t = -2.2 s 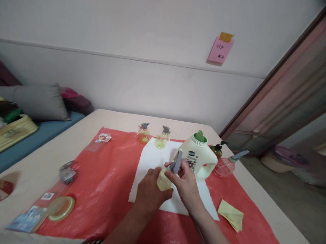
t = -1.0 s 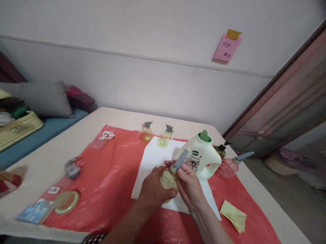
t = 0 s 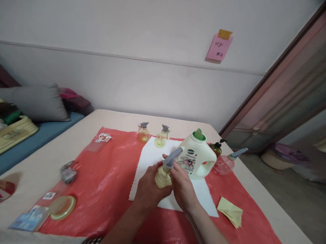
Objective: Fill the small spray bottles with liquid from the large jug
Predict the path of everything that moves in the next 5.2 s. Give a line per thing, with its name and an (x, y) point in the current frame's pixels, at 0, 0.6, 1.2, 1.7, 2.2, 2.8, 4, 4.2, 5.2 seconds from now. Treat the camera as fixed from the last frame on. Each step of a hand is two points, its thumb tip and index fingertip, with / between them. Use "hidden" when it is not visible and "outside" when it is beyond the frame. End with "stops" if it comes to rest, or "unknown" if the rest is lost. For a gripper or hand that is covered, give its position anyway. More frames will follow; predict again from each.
round yellow spray bottle with grey trigger: (164, 177) (164, 178) (167, 183) (166, 182) (166, 180) (164, 178) (171, 203) (170, 200) (258, 176)
left hand: (169, 185)/(163, 164) (171, 187)/(166, 166) (173, 194)/(171, 171) (172, 193)/(171, 171) (171, 192)/(168, 172) (171, 189)/(169, 170) (178, 220)/(183, 192) (176, 212)/(182, 180) (168, 186)/(165, 174)
right hand: (169, 166)/(163, 160) (166, 175)/(165, 161) (172, 176)/(167, 165) (171, 177)/(163, 160) (168, 176)/(164, 159) (166, 178)/(161, 161) (183, 187)/(167, 175) (181, 182)/(166, 176) (281, 160)/(286, 163)

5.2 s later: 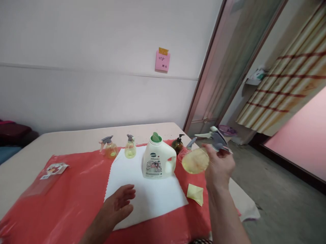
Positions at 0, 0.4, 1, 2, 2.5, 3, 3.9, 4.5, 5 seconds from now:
ribbed yellow-green spray bottle: (130, 150) (130, 150) (130, 150) (130, 150) (130, 150) (124, 157) (133, 186) (144, 212) (140, 213)
grey spray head with tube: (130, 138) (130, 138) (130, 138) (130, 138) (130, 138) (111, 140) (141, 166) (144, 168) (143, 172)
left hand: (132, 200)/(133, 187) (136, 199)/(134, 189) (135, 200)/(134, 189) (130, 187)/(126, 182) (133, 153)/(126, 142) (127, 153)/(118, 148) (140, 186)/(128, 174) (154, 211)/(147, 186) (149, 219)/(146, 192)
right hand: (206, 144)/(211, 144) (206, 150)/(208, 151) unknown

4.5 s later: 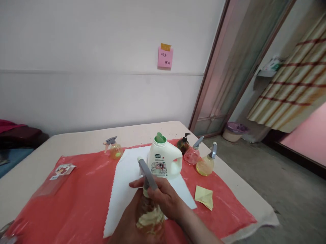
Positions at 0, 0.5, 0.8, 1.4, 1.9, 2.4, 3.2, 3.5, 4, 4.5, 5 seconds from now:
ribbed yellow-green spray bottle: (150, 218) (145, 219) (144, 214) (82, 185) (65, 187) (86, 188) (125, 188) (127, 193) (128, 194) (125, 195) (123, 195)
grey spray head with tube: (147, 174) (146, 179) (158, 165) (137, 180) (121, 177) (124, 191) hidden hidden hidden hidden hidden
large pale green detergent jug: (164, 159) (164, 159) (164, 159) (164, 159) (164, 159) (164, 159) (173, 156) (177, 157) (183, 159) (181, 161) (179, 162)
left hand: (159, 218)/(152, 190) (155, 226)/(151, 196) (147, 228)/(148, 197) (94, 173)/(75, 173) (84, 174)/(64, 175) (104, 177)/(90, 172) (136, 195)/(130, 175) (137, 201)/(131, 176) (136, 207)/(132, 180) (133, 209)/(131, 181) (130, 208)/(129, 182)
right hand: (144, 189)/(134, 186) (142, 192)/(135, 191) (158, 172)/(149, 172) (138, 183)/(138, 174) (124, 176)/(126, 168) unknown

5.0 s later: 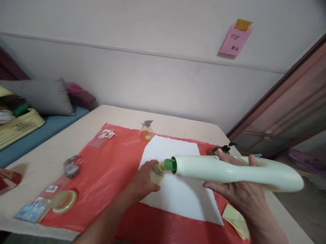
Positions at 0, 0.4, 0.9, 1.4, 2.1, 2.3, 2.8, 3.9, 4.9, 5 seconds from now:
large pale green detergent jug: (235, 171) (234, 170) (235, 170) (237, 170) (240, 171) (239, 172) (240, 172) (241, 173) stops
right hand: (203, 182)/(220, 152) (201, 181)/(213, 152) (200, 178)/(212, 153) stops

